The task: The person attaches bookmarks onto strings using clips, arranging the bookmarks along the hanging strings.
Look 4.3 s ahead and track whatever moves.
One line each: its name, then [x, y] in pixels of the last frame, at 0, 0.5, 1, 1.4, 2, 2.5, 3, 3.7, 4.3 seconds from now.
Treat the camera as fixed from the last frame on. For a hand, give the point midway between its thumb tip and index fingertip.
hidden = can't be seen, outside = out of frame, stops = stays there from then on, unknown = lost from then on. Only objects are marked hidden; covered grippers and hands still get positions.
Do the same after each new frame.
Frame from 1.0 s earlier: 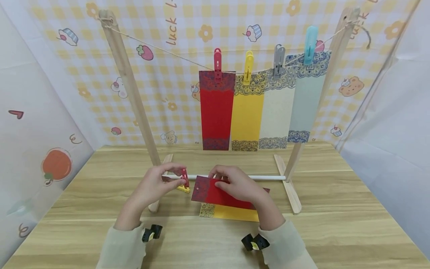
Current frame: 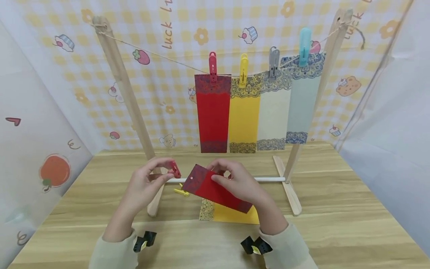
red bookmark: [219, 189] [207, 174] [208, 159] [201, 148] [192, 132] [190, 121] [189, 116] stops
red clip: [175, 170] [167, 155] [159, 138] [151, 120] [153, 97] [158, 77] [164, 60] [177, 52] [179, 60]
left hand: [171, 169] [160, 154] [152, 136] [144, 118] [146, 93] [149, 71] [157, 51] [170, 40] [173, 48]
right hand: [206, 176] [202, 160] [206, 140] [202, 127] [198, 109] [198, 99] [199, 93] stops

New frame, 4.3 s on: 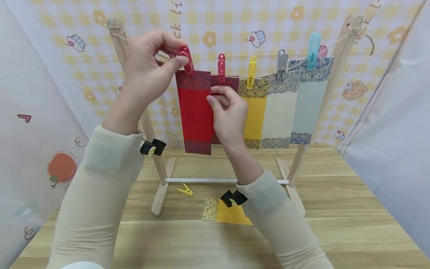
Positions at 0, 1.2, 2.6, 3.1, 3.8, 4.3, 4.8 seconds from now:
left hand: [185, 50] [179, 57] [175, 171] [183, 186] [180, 199] [175, 198] [175, 186]
right hand: [205, 92] [223, 108] [226, 195] [225, 208] [233, 215] [234, 215] [235, 209]

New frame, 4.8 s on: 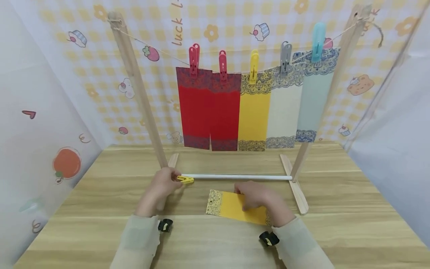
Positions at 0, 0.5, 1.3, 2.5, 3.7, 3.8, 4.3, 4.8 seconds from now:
yellow bookmark: [239, 208] [241, 209] [240, 207] [235, 201] [212, 186] [209, 183] [203, 168] [197, 152]
yellow clip: [185, 179] [185, 172] [188, 172] [185, 164] [174, 154] [171, 152] [156, 133] [145, 111]
left hand: [178, 183] [177, 175] [181, 174] [179, 165] [169, 152] [164, 150] [148, 129] [135, 106]
right hand: [237, 206] [240, 203] [237, 201] [231, 196] [217, 184] [215, 182] [208, 167] [202, 152]

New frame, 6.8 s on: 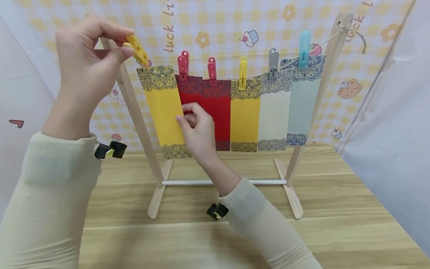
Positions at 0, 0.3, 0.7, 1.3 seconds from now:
yellow clip: hidden [136, 54] [134, 57] [140, 63]

